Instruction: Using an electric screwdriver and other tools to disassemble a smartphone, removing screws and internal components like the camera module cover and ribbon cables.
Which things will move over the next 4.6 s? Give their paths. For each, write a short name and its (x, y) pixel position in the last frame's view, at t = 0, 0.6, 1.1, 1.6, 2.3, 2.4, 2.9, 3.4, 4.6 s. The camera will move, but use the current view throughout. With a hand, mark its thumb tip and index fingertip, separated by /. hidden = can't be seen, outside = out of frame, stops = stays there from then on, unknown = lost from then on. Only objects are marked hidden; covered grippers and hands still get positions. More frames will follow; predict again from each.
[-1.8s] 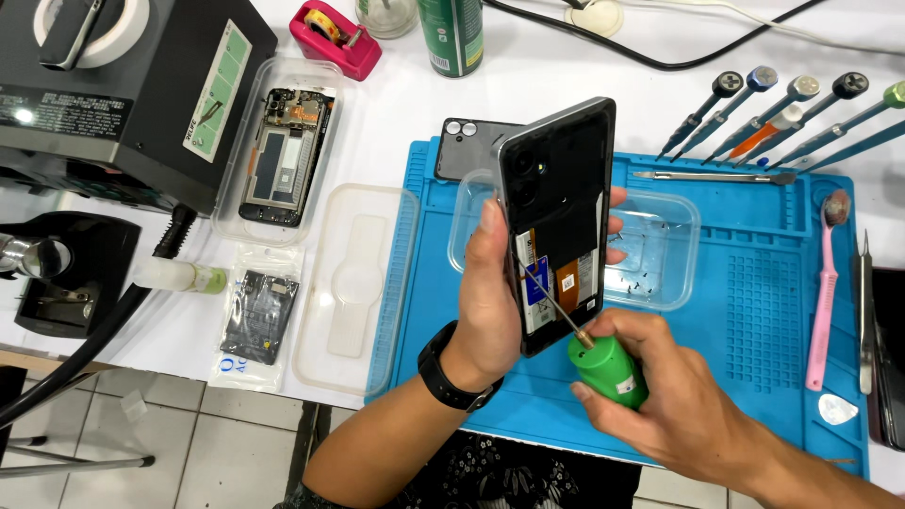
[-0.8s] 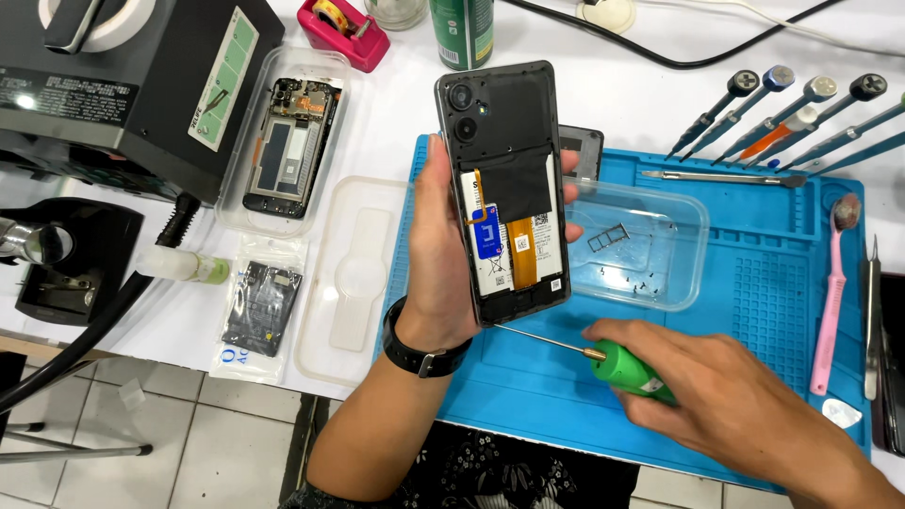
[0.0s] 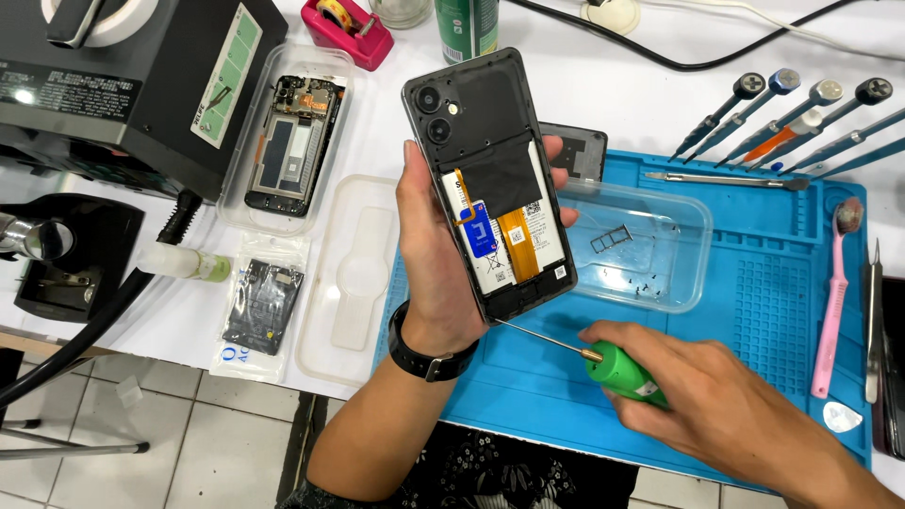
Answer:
black smartphone with exposed battery: (489, 187) (443, 180) (453, 185) (484, 195) (515, 197) (515, 198) (509, 194) (586, 312) (569, 366)
green electric screwdriver: (622, 373) (608, 376) (599, 377) (600, 372) (700, 328) (710, 324) (694, 327) (816, 275) (700, 356)
left hand: (410, 149)/(535, 124) (355, 177)/(464, 118) (364, 186)/(470, 123) (399, 189)/(510, 126) (426, 163)/(562, 133) (430, 164)/(561, 133) (432, 157)/(556, 126) (648, 387)/(539, 190) (517, 428)/(508, 324)
right hand: (614, 401)/(585, 341) (593, 402)/(571, 348) (579, 403)/(561, 352) (578, 399)/(564, 345) (652, 337)/(660, 278) (662, 325)/(669, 274) (641, 341)/(652, 280) (752, 250)/(795, 212) (644, 366)/(622, 328)

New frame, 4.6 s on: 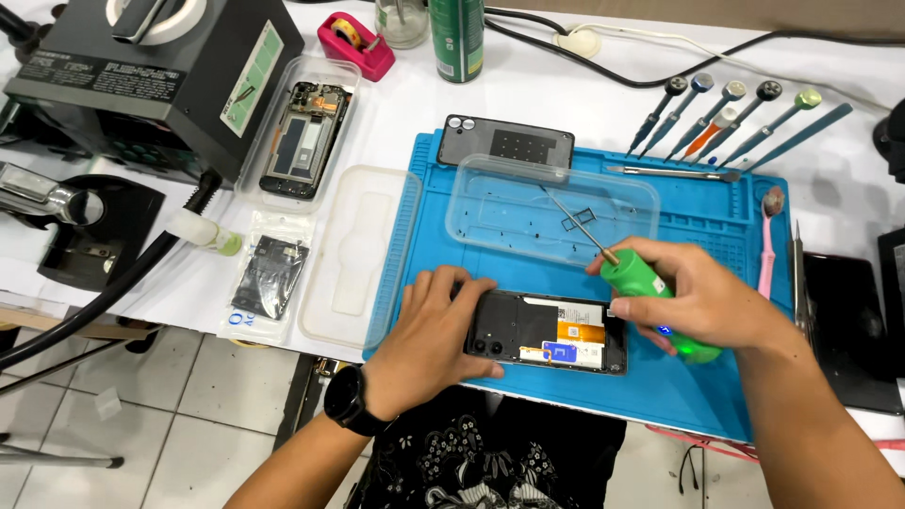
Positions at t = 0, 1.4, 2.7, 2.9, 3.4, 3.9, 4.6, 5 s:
green electric screwdriver: (648, 293) (629, 333) (574, 162) (436, 70) (357, 50) (386, 90) stops
left hand: (500, 380)/(493, 286) (503, 272)/(494, 271) (312, 409)/(317, 366) (351, 358)/(351, 377) (422, 376)/(406, 341) (444, 387)/(424, 356) (505, 367)/(497, 316) (518, 367)/(501, 298)
right hand: (606, 310)/(588, 283) (609, 376)/(575, 341) (539, 201)/(553, 135) (409, 97)/(416, 39) (331, 66)/(348, 23) (394, 92)/(390, 56) (733, 139)/(734, 146) (645, 138)/(654, 119)

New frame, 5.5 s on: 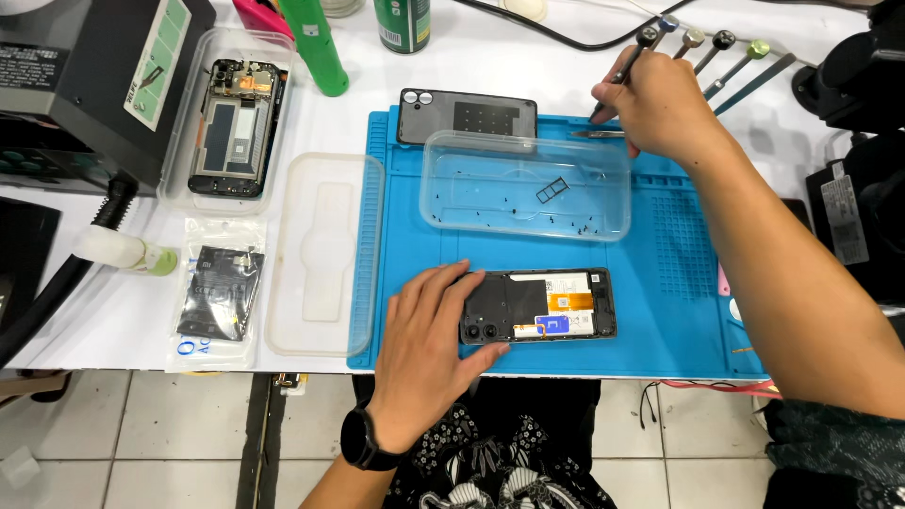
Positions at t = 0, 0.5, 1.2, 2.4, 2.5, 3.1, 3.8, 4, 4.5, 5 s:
black-capped metal precision screwdriver: (624, 71) (628, 70) (647, 190) (586, 270) (583, 273) (570, 278) (623, 298) (658, 323) (680, 350) (681, 347)
left hand: (506, 343)/(479, 274) (510, 345)/(482, 276) (509, 345)/(484, 274) (494, 312)/(484, 314) (495, 314)/(482, 315) (485, 307)/(475, 318) (517, 373)/(511, 362) (513, 382)/(501, 378) (528, 383)/(524, 378) (502, 405)/(513, 397)
right hand: (597, 85)/(607, 100) (608, 80)/(615, 92) (625, 203)/(664, 159) (548, 281)/(600, 243) (544, 286)/(596, 247) (540, 298)/(571, 238) (608, 310)/(634, 237) (639, 333)/(693, 284) (643, 374)/(711, 337) (656, 359)/(721, 323)

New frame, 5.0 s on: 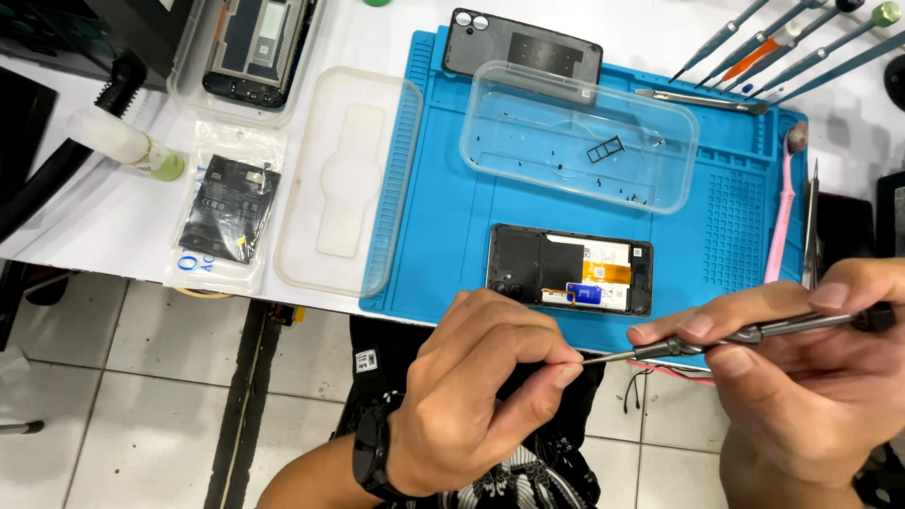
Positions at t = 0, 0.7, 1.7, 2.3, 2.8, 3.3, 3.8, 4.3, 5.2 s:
black-capped metal precision screwdriver: (742, 335) (739, 367) (747, 322) (743, 347) (736, 351) (732, 346) (645, 300) (614, 250) (574, 250)
left hand: (560, 367)/(566, 361) (568, 354)/(569, 354) (547, 346)/(555, 344) (598, 368)/(563, 369) (594, 362)/(561, 363) (580, 333)/(550, 340) (558, 278)/(539, 289) (537, 308)/(531, 240) (533, 307)/(527, 243)
right hand: (727, 343)/(822, 311) (736, 389)/(820, 360) (767, 325)/(844, 292) (762, 362)/(842, 333) (746, 369)/(829, 346) (713, 362)/(724, 364) (623, 312)/(652, 255) (597, 262)/(613, 209) (552, 268)/(564, 229)

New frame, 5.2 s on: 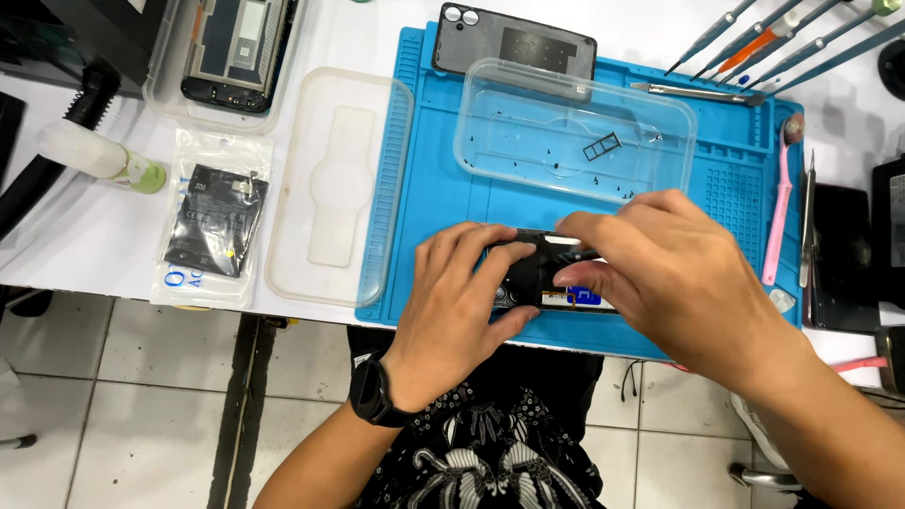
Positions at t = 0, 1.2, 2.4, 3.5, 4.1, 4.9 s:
black-capped metal precision screwdriver: (577, 256) (581, 258) (579, 252) (624, 251) (631, 135) (642, 219)
left hand: (535, 313)/(528, 248) (538, 312)/(529, 250) (544, 310)/(527, 270) (544, 310)/(529, 271) (544, 309)/(526, 266) (523, 270)/(514, 240)
right hand: (555, 274)/(567, 235) (573, 275)/(551, 216) (568, 268)/(565, 212) (588, 270)/(624, 206) (599, 144)/(649, 104) (615, 217)/(684, 184)

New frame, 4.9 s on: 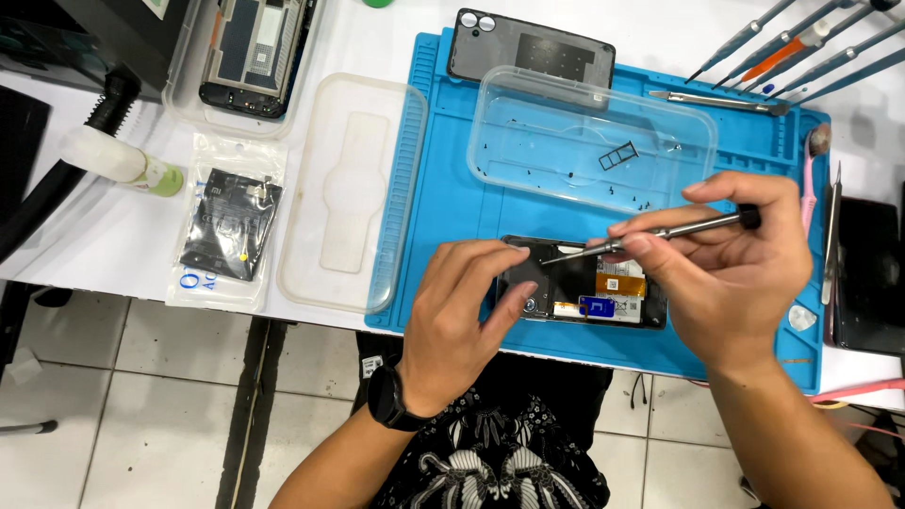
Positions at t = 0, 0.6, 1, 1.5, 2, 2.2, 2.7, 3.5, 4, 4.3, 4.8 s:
black-capped metal precision screwdriver: (655, 235) (631, 258) (620, 271) (638, 247) (624, 238) (610, 239) (595, 231) (596, 230) (607, 231) (597, 231) (609, 228)
left hand: (531, 284)/(523, 253) (530, 284)/(522, 279) (530, 284)/(524, 279) (544, 295)/(532, 258) (543, 293)/(534, 255) (544, 293)/(533, 255) (543, 295)/(530, 257) (546, 296)/(536, 256) stops
right hand: (627, 232)/(700, 201) (603, 258)/(665, 230) (592, 290)/(636, 243) (610, 259)/(653, 217) (597, 249)/(626, 206) (592, 254)/(600, 205) (582, 252)/(582, 185) (595, 248)/(576, 182) (585, 246)/(591, 205) (591, 249)/(582, 201) (574, 246)/(604, 214)

